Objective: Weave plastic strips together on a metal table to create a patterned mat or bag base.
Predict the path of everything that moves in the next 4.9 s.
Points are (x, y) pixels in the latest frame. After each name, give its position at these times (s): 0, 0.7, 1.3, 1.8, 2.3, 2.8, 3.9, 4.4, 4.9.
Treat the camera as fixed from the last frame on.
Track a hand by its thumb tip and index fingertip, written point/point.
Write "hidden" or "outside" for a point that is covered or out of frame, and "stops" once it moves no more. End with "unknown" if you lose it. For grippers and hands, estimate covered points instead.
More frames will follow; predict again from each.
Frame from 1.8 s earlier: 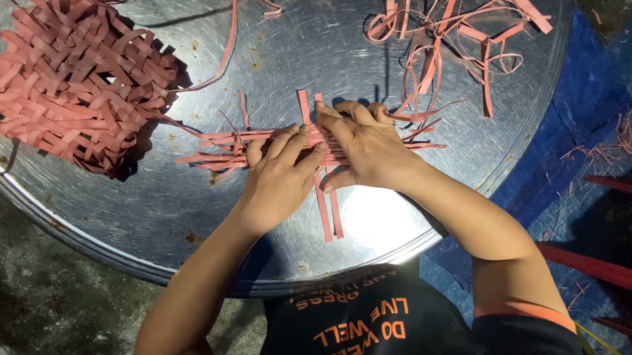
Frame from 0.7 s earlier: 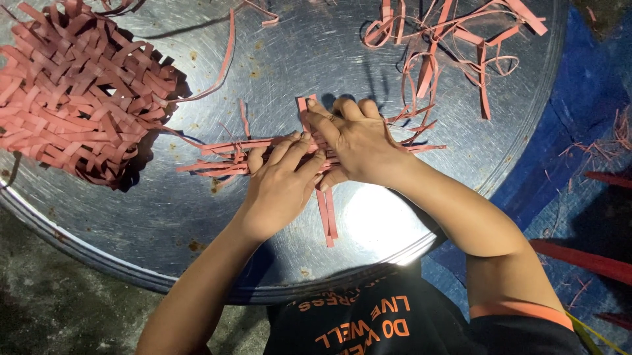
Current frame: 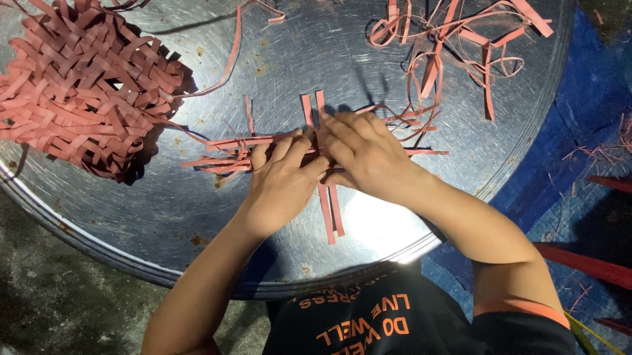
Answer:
bundle of partly woven pink strips: (320, 150) (325, 154) (317, 159) stops
left hand: (319, 173)/(323, 164) (321, 175)/(317, 153) (303, 155)/(305, 139) (292, 160)/(297, 151) (300, 173)/(295, 156) (306, 179)/(295, 153) (316, 182)/(305, 154) (316, 180)/(305, 156) (302, 169)/(297, 162)
right hand: (321, 190)/(323, 137) (327, 175)/(333, 164) (313, 192)/(318, 157) (323, 190)/(317, 165) (335, 172)/(322, 160) (334, 159)/(323, 157) (331, 189)/(334, 158) (332, 173)/(334, 158) (333, 172)/(324, 153)

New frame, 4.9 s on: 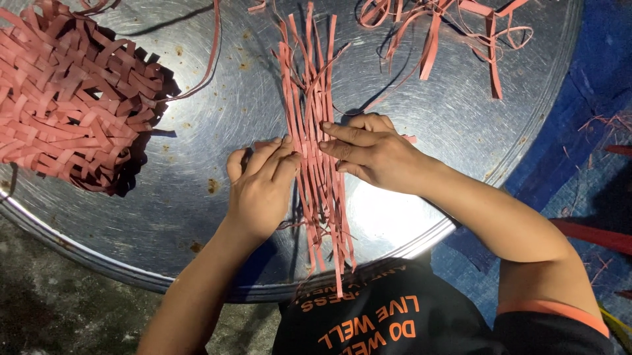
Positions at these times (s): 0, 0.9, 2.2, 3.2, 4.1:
left hand: (301, 166)/(295, 159) (292, 160)/(301, 161) (321, 170)/(318, 160) (323, 177)/(338, 156) (319, 171)/(340, 154)
right hand: (333, 166)/(322, 147) (331, 169)/(323, 153) (332, 168)/(324, 152) (334, 170)/(329, 133) (334, 173)/(328, 134)

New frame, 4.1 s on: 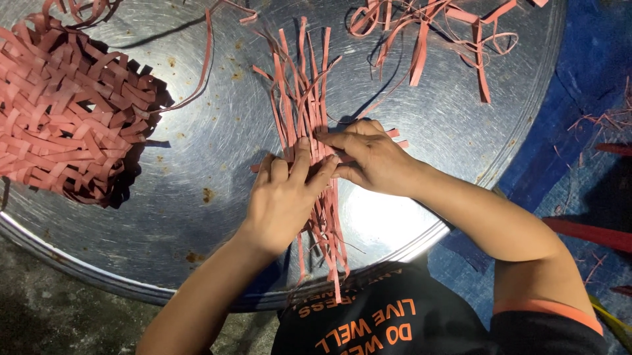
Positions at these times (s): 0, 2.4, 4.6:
left hand: (313, 175)/(334, 158) (316, 192)/(337, 167) (306, 193)/(342, 165)

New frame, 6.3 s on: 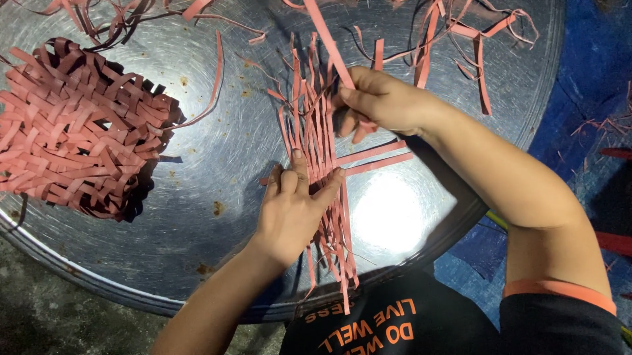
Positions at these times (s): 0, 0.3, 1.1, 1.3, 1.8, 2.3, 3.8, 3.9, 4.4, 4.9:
long pink plastic strip: (345, 79) (351, 78) (337, 105) (337, 107) (348, 95) (359, 112) (329, 148) (330, 148) (352, 144) (363, 138)
right hand: (340, 93)/(341, 101) (339, 96)/(349, 93) (333, 137)/(330, 112) (329, 135)/(332, 121) (340, 127)/(336, 109) (343, 131)/(360, 143) (341, 142)/(342, 139) (343, 142)/(343, 140) (365, 152)/(366, 144) (375, 134)/(370, 135)

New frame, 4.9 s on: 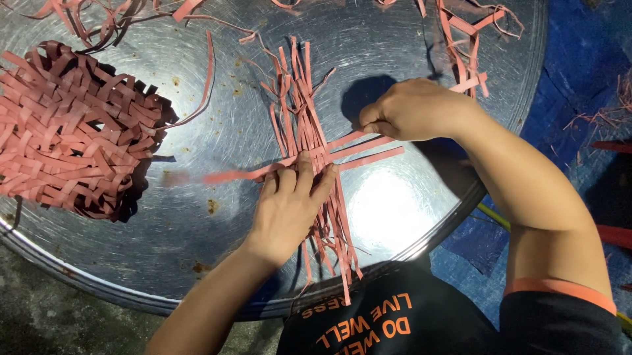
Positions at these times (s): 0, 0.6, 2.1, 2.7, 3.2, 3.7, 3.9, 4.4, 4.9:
long pink plastic strip: (355, 136) (354, 146) (315, 154) (340, 111) (342, 97) (345, 112) (331, 141) (336, 128) (346, 108)
left hand: (308, 190)/(334, 166) (312, 193)/(334, 170) (310, 192)/(326, 177) (313, 194)/(334, 169) stops
right hand: (367, 131)/(362, 134) (368, 146)/(364, 149) (311, 157)/(317, 150) (316, 148)/(321, 140) (321, 142)/(323, 135) (318, 141)/(326, 139) (316, 144)/(319, 134) (312, 141)/(302, 128) (319, 140)/(322, 138)

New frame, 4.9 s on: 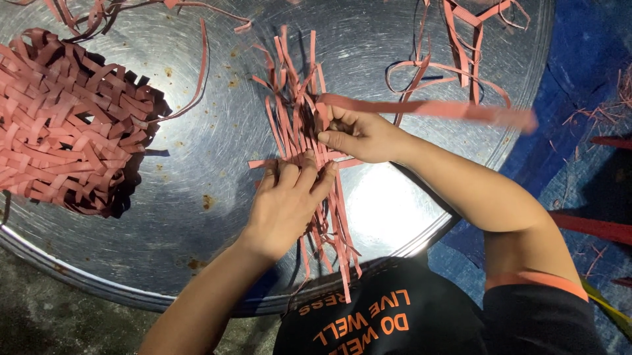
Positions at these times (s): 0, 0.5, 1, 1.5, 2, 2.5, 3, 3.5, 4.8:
long pink plastic strip: (346, 104) (339, 134) (306, 137) (295, 149) (307, 150) (305, 153) (299, 153) (298, 152) (328, 140)
left hand: (307, 192)/(330, 167) (307, 191)/(332, 165) (309, 188)/(332, 164) (312, 188)/(332, 165) (310, 187)/(333, 165) (312, 189)/(334, 167) (311, 186)/(329, 169) (311, 183)/(323, 177) (329, 177)/(314, 171)
right hand: (318, 137)/(321, 134) (314, 145)/(318, 142) (308, 141)/(305, 136) (324, 136)/(310, 124) (338, 146)/(340, 142) (339, 150)/(342, 147) (306, 150)/(312, 148) (301, 154)/(302, 145) (312, 144)/(312, 138)

